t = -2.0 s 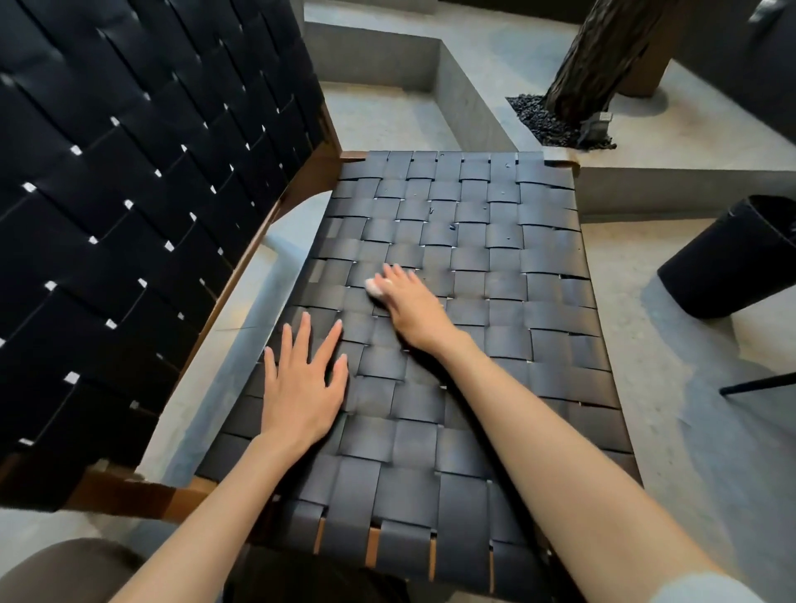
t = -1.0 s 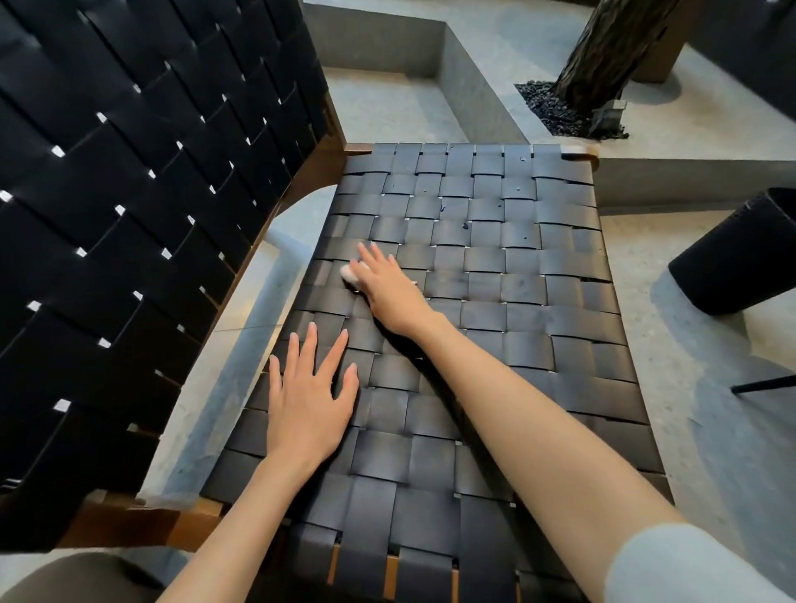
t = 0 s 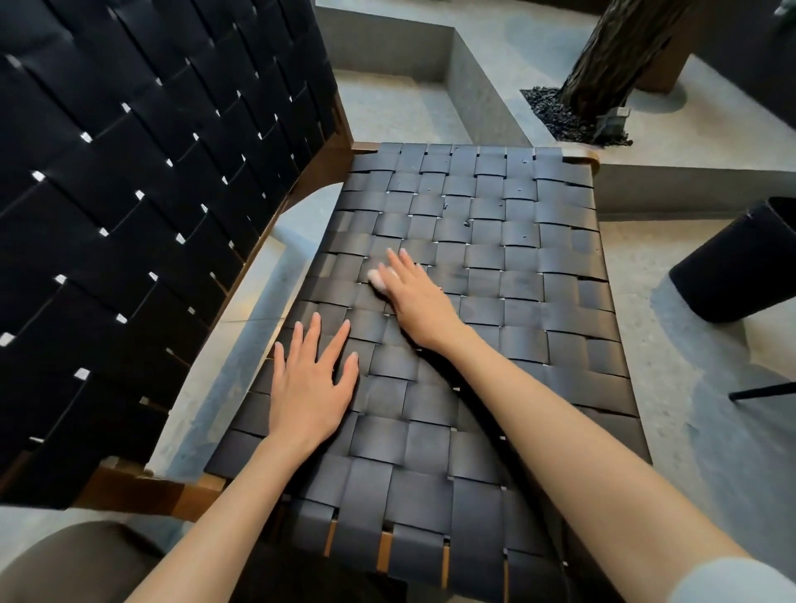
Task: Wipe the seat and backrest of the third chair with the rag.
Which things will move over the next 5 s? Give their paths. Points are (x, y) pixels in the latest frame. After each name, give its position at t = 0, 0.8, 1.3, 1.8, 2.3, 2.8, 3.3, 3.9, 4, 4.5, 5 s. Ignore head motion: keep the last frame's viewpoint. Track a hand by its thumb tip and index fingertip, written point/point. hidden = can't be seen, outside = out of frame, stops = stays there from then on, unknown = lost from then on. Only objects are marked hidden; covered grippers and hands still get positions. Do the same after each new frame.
pale pink rag: (377, 279) (313, 260) (327, 297) (320, 395) (336, 391) (336, 413) (452, 341) (447, 325) (397, 334) (525, 252) (458, 214)
left hand: (350, 351)/(342, 315) (305, 347)/(292, 318) (266, 357)/(266, 339) (267, 363)/(260, 339) (275, 373)/(260, 344) (294, 379)/(280, 343) (366, 377)/(366, 337) (370, 359)/(372, 323) (371, 355)/(370, 318) (384, 302)/(384, 271) (386, 275)/(380, 244)
right hand: (406, 290)/(385, 258) (332, 263)/(318, 251) (354, 300)/(331, 283) (363, 385)/(312, 366) (383, 383)/(331, 363) (385, 413)/(337, 379) (490, 369)/(457, 328) (471, 356)/(451, 316) (426, 362)/(404, 321) (506, 269)/(523, 234) (466, 230)/(464, 206)

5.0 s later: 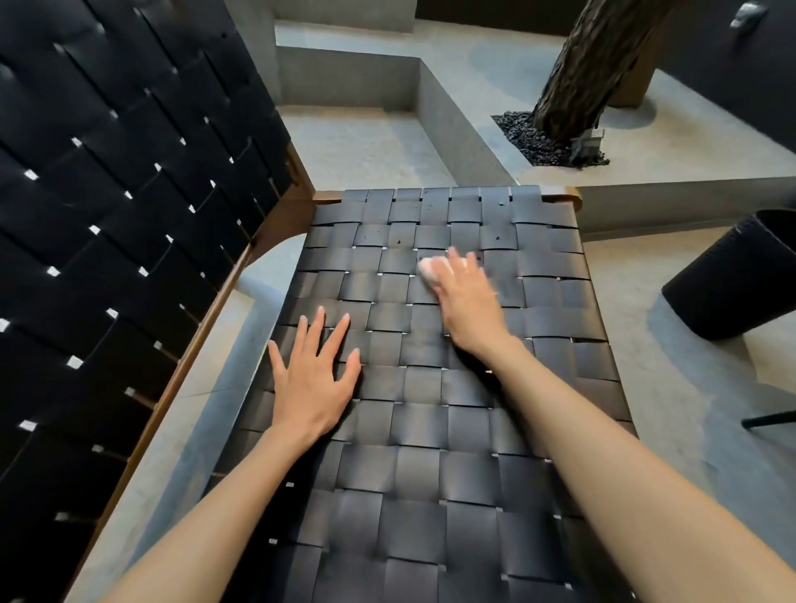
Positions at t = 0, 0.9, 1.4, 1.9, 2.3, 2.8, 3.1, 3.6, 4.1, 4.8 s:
pale pink rag: (432, 269) (360, 277) (372, 246) (369, 234) (407, 233) (317, 229) (419, 211) (386, 197) (343, 200) (484, 194)
left hand: (354, 350)/(345, 313) (338, 349)/(334, 311) (330, 346)/(335, 310) (324, 344)/(332, 309) (323, 342)/(331, 308) (322, 342)/(332, 306) (321, 341)/(331, 307) (320, 339)/(330, 305) (321, 340)/(330, 307) (360, 329)/(325, 302)
right hand: (442, 286)/(438, 259) (396, 294)/(368, 259) (394, 273)/(374, 234) (398, 257)/(377, 223) (430, 256)/(415, 221) (346, 245)/(316, 219) (446, 234)/(418, 209) (401, 222)/(389, 210) (355, 209)/(338, 198) (491, 225)/(481, 204)

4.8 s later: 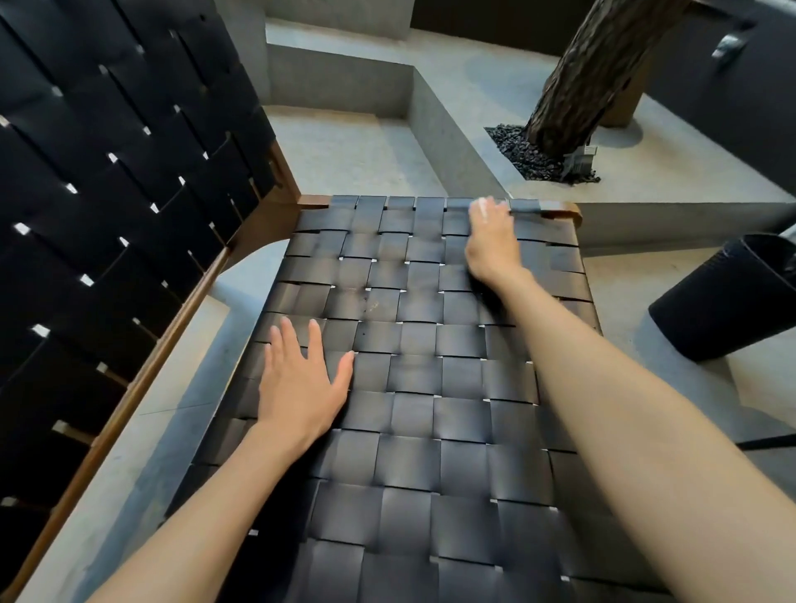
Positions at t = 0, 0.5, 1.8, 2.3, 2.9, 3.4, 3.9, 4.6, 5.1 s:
pale pink rag: (481, 206) (488, 232) (381, 240) (328, 351) (315, 356) (356, 231) (299, 253) (345, 314) (484, 236)
left hand: (345, 349)/(307, 316) (345, 349)/(306, 314) (281, 367)/(277, 328) (273, 367)/(270, 329) (273, 367)/(270, 329) (263, 366)/(262, 332) (261, 366)/(260, 333) (261, 372)/(255, 337) (386, 393)/(376, 350)
right hand: (488, 239)/(478, 216) (515, 259)/(479, 242) (403, 268)/(379, 240) (361, 369)/(313, 350) (351, 374)/(298, 349) (368, 251)/(353, 228) (327, 273)/(300, 253) (280, 321)/(255, 308) (506, 248)/(488, 225)

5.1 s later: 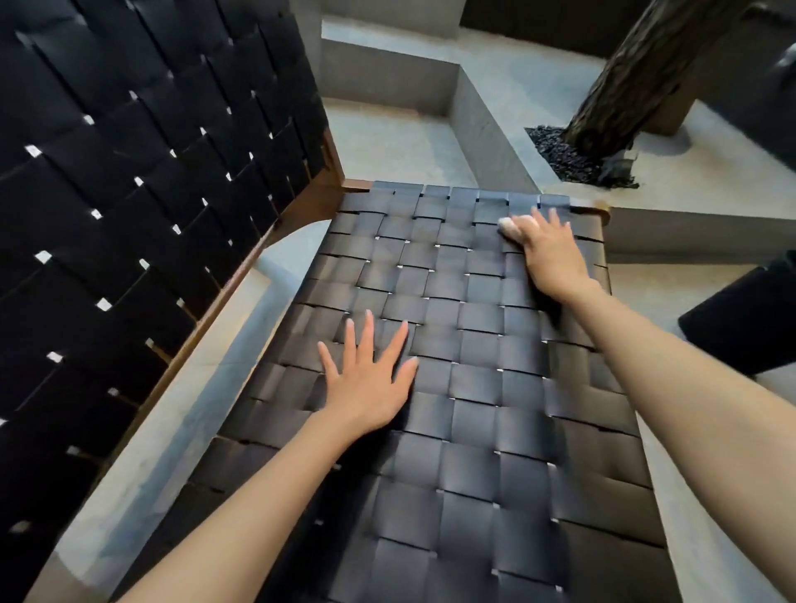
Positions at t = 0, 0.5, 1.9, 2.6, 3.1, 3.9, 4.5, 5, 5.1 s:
pale pink rag: (514, 226) (449, 295) (508, 209) (503, 210) (466, 252) (506, 276) (579, 290) (575, 220) (575, 222)
left hand: (411, 356)/(404, 319) (441, 360)/(424, 322) (471, 355)/(460, 312) (470, 355)/(460, 313) (456, 353)/(446, 314) (429, 380)/(426, 340) (489, 388)/(484, 343) (483, 373)/(486, 331) (484, 374)/(485, 331)
right hand: (534, 239)/(519, 217) (476, 307)/(444, 283) (525, 214)/(509, 196) (523, 214)/(505, 197) (489, 260)/(461, 241) (534, 288)/(507, 264) (604, 308)/(585, 274) (595, 221)/(585, 203) (593, 224)/(579, 208)

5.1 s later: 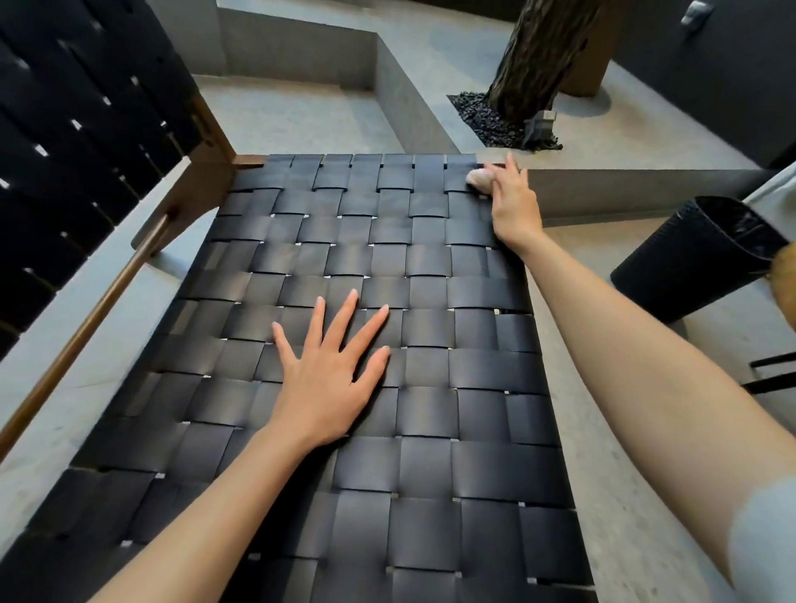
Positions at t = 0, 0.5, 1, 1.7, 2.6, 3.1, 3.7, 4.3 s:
pale pink rag: (481, 180) (465, 334) (457, 261) (308, 203) (91, 284) outside hidden hidden
left hand: (382, 350)/(385, 304) (370, 351)/(374, 311) (340, 373)/(357, 327) (236, 338)/(215, 297) (197, 383)/(180, 339) outside unknown
right hand: (498, 180)/(485, 165) (488, 347)/(459, 317) (477, 268)/(460, 240) (324, 215)/(307, 186) (253, 350)/(210, 332) outside unknown

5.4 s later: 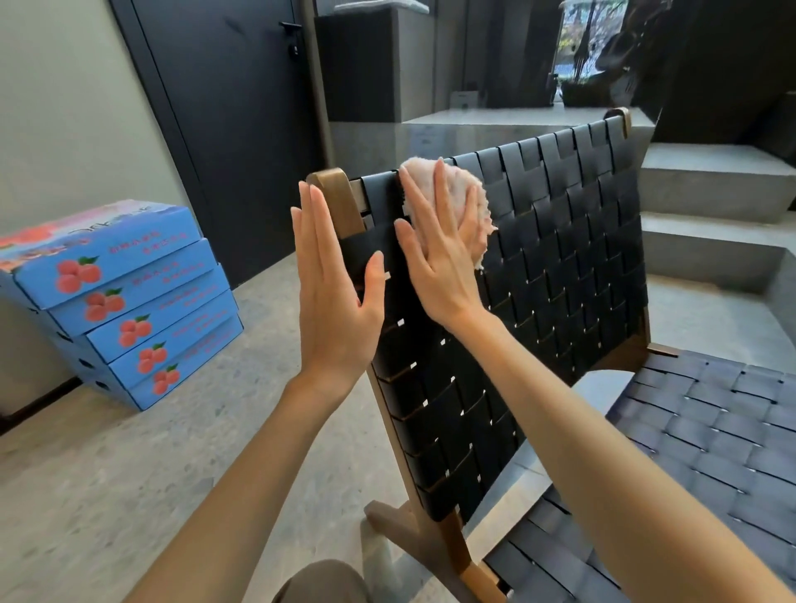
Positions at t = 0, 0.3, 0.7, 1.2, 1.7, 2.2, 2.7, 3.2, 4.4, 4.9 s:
pale pink rag: (448, 205) (475, 178) (428, 218) (451, 187) (413, 173) (458, 286) (476, 278) (480, 290) (471, 224) (441, 158)
left hand: (377, 248)/(312, 194) (376, 244)/(315, 202) (370, 246)/(318, 206) (367, 247)/(317, 207) (371, 248)/(319, 209) (368, 266)/(326, 226) (369, 267)/(327, 227) (368, 266)/(324, 227) (376, 266)/(334, 227) (377, 268)/(335, 227)
right hand: (401, 221)/(411, 171) (445, 193)/(473, 155) (423, 242)/(427, 198) (439, 206)/(439, 164) (402, 197)/(409, 156) (446, 307)/(452, 262) (463, 292)/(473, 255) (460, 307)/(482, 269) (451, 233)/(461, 193) (422, 167)/(428, 124)

